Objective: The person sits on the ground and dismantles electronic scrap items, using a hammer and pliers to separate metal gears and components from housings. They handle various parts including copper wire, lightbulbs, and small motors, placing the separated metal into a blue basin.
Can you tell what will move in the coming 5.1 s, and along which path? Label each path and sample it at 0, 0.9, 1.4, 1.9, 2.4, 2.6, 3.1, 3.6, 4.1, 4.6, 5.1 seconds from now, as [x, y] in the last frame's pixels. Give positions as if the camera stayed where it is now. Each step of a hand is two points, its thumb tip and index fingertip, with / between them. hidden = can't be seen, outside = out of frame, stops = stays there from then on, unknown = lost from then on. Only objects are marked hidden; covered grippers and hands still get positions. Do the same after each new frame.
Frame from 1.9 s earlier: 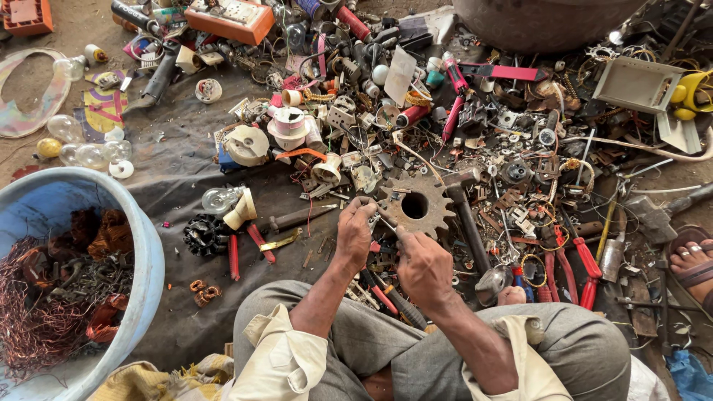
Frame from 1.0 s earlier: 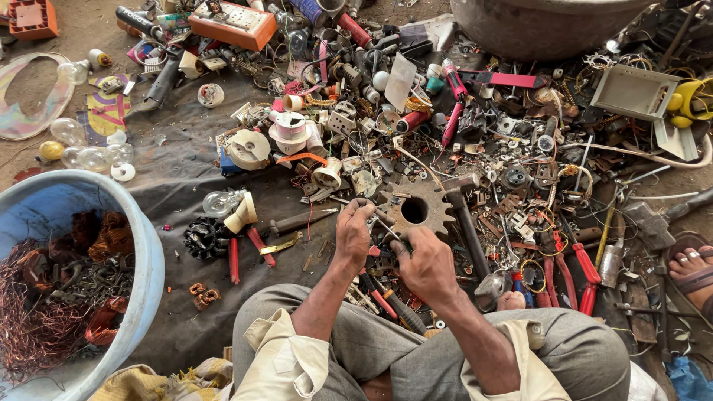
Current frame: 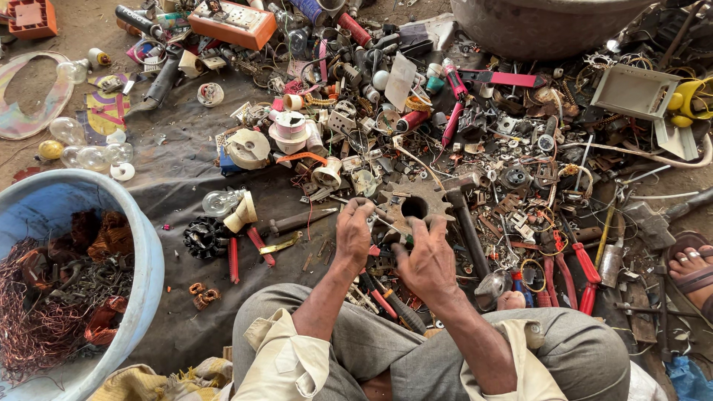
green-handled screwdriver: [398, 231] [403, 232] [409, 221] [550, 62] [394, 237] [392, 234] [386, 242] stops
small dark motor component: [369, 214] [364, 216] [349, 209] [372, 209] [373, 211] stops
round silver cover: hidden [367, 222] [387, 222] [535, 5] hidden hidden hidden hidden hidden hidden hidden
left hand: [366, 203]/[375, 206] [359, 200]/[373, 199] [338, 194]/[343, 192] [367, 194]/[375, 199] [366, 194]/[380, 197] [365, 196]/[381, 201] [363, 195]/[377, 200] [364, 196]/[378, 201] [367, 197]/[377, 201] [369, 199]/[379, 201] [373, 201]/[383, 206]
right hand: [399, 245]/[412, 228] [394, 240]/[397, 237] [399, 232]/[398, 233] [526, 69]/[521, 74] [400, 248]/[396, 238] [397, 245]/[394, 234] [391, 249]/[387, 242] [389, 244]/[385, 235] [390, 245]/[388, 236] stops

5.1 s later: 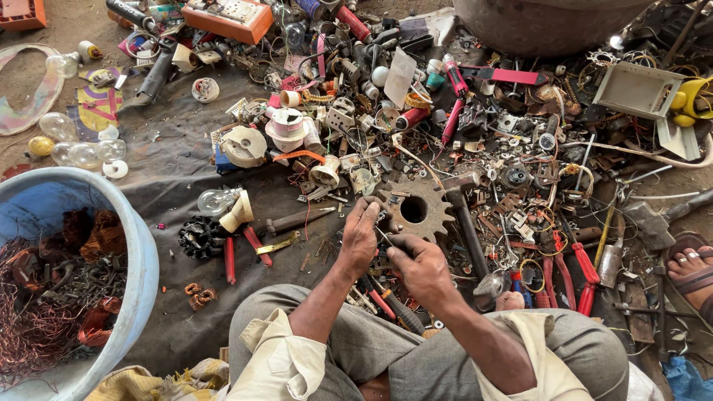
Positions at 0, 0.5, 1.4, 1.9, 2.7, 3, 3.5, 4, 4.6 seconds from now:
green-handled screwdriver: [390, 242] [387, 243] [386, 242] [402, 229] [394, 236] stops
left hand: [374, 202]/[384, 207] [368, 202]/[379, 206] [369, 205]/[380, 210] [354, 200]/[372, 198] [356, 201]/[375, 204] [356, 202]/[376, 206] [358, 202]/[376, 206] [361, 196]/[375, 207] [364, 197]/[379, 209]
right hand: [392, 252]/[387, 243] [389, 251]/[381, 249] [389, 250]/[383, 241] [400, 238]/[390, 227] [396, 248]/[390, 236] [396, 243]/[393, 230] [394, 244]/[391, 235] stops

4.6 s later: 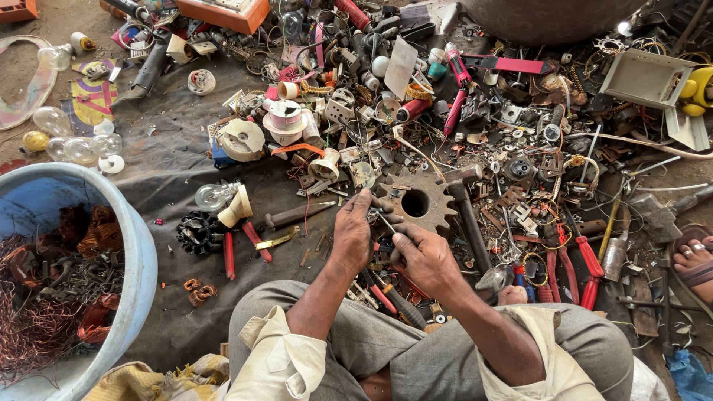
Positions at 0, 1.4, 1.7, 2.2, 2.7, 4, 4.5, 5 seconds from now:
green-handled screwdriver: [392, 231] [386, 233] [386, 237] [386, 234] [385, 230] [381, 230] [410, 220] [399, 231]
small dark motor component: [371, 214] [369, 219] [369, 222] [371, 221] [369, 223] [365, 216] [372, 217] [388, 237]
left hand: [363, 191]/[378, 202] [361, 199]/[372, 216] [362, 201]/[375, 220] [366, 203]/[379, 220] [365, 205]/[377, 221] [355, 197]/[372, 214] [357, 198]/[379, 197] [377, 236]/[385, 220]
right hand: [397, 236]/[389, 232] [395, 247]/[387, 235] [389, 243]/[379, 238] [392, 246]/[383, 243] [396, 247]/[391, 231] [401, 243]/[390, 226] [396, 232]/[398, 210] [388, 245]/[391, 229]

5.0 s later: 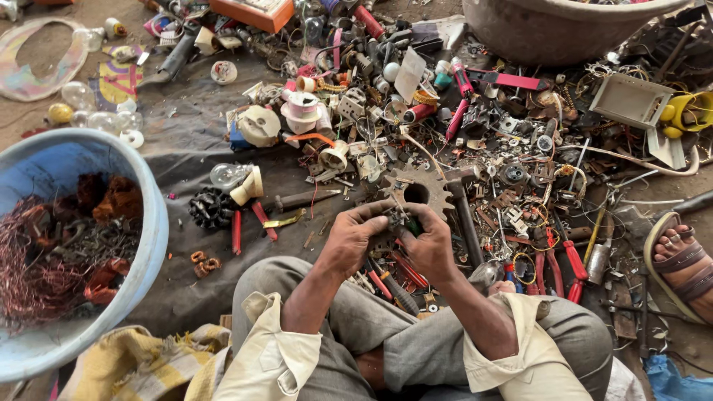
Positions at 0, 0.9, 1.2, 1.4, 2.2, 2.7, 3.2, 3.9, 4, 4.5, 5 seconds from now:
green-handled screwdriver: [405, 216] [488, 150] [479, 156] [524, 124] [427, 240] [463, 247] [451, 258] hidden hidden hidden hidden
red cylindrical flashlight body: [420, 111] [420, 111] [420, 111] [420, 111] [420, 111] [420, 111] [420, 111] [420, 111] [420, 111] [416, 101] [333, 182]
short white cable: [426, 153] [426, 153] [426, 153] [426, 153] [426, 153] [426, 153] [426, 153] [426, 153] [426, 153] [448, 166] [475, 184]
left hand: [384, 218]/[393, 205] [381, 191]/[389, 202] [385, 190]/[391, 200] [384, 191]/[390, 202] [384, 213]/[375, 212] [401, 279]/[396, 274] [447, 312]/[443, 307] [406, 266]/[389, 256] [405, 261]/[394, 255] [409, 250]/[393, 240] [344, 194]/[330, 193]
right hand: [394, 228]/[398, 213] [487, 157]/[493, 144] [480, 161]/[480, 157] [508, 131]/[508, 130] [426, 245]/[429, 246] [453, 251]/[452, 246] [440, 264]/[435, 258] [379, 229]/[386, 227] [387, 191]/[395, 189] [406, 103]/[416, 85] [492, 170]/[532, 151]

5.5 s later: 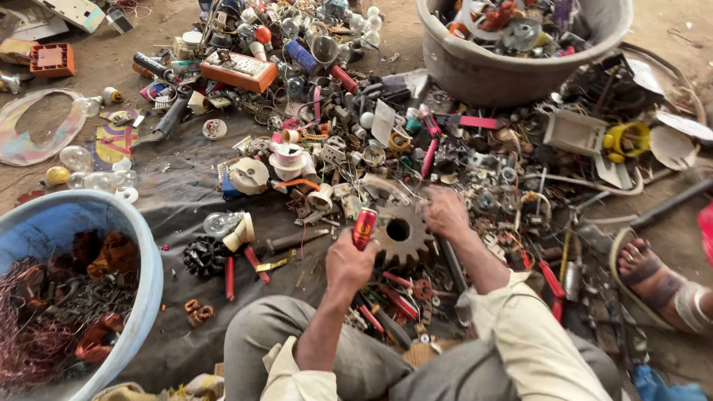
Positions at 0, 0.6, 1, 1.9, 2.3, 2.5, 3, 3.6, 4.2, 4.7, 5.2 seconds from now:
red cylindrical flashlight body: [363, 229] [264, 206] [303, 206] [368, 241] [368, 240] [366, 239] [369, 241] [367, 239] [369, 234] stops
hammer: [450, 256] [450, 256] [450, 256] [441, 241] [458, 208] [398, 244] [441, 230] [399, 239] [446, 231] [455, 253] [432, 221]
short white cable: [392, 187] [343, 172] hidden hidden hidden hidden hidden hidden hidden hidden hidden
left hand: [376, 240]/[361, 238] [292, 207]/[283, 209] [321, 210]/[308, 208] [358, 256]/[353, 249] [357, 253]/[352, 249] [357, 253]/[352, 250] [356, 252]/[352, 250] [357, 251]/[353, 248] [357, 248]/[352, 245] [356, 245]/[352, 244] [363, 251]/[359, 246]
right hand: [421, 206]/[422, 195] [403, 223]/[395, 229] [475, 44]/[472, 33] [437, 253]/[439, 251] [451, 233]/[455, 227] [402, 258]/[406, 266] [418, 248]/[411, 254] [401, 261]/[410, 274] [445, 249]/[427, 257] [427, 261]/[426, 264] [427, 253]/[429, 260]

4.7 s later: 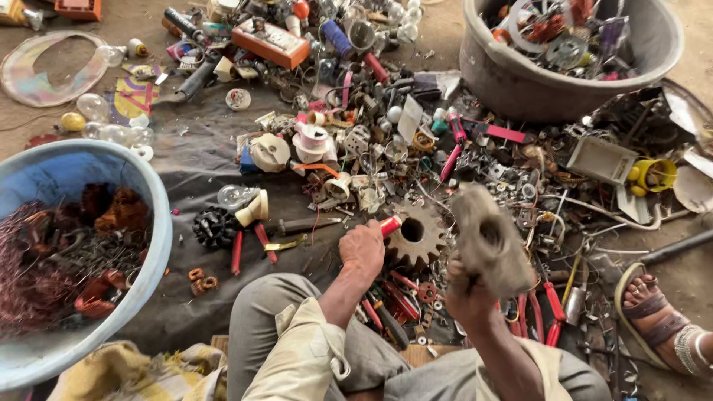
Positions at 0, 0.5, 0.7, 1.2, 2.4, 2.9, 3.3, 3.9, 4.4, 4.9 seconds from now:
red cylindrical flashlight body: [388, 227] [390, 226] [392, 229] [391, 229] [385, 214] [412, 222] [435, 246] [564, 55] stops
hammer: [485, 254] [459, 220] [449, 234] [439, 237] [436, 243] [424, 268] [419, 262] [419, 262] [417, 249] [416, 250]
left hand: [373, 233]/[369, 233] [380, 241]/[375, 235] [383, 247]/[378, 240] [383, 249]/[376, 241] [384, 229]/[379, 211] [414, 243]/[407, 229] [399, 234]/[393, 218] [381, 200]/[376, 201] [382, 121]/[380, 115] [381, 134]/[372, 129]
right hand: [454, 258]/[450, 261] [450, 251]/[449, 258] [427, 252]/[434, 257] [437, 255]/[434, 259] [432, 256]/[430, 267] [422, 258]/[438, 245] [435, 242]/[438, 241] [429, 279]/[443, 253] [405, 267]/[432, 241] [407, 267]/[432, 239]

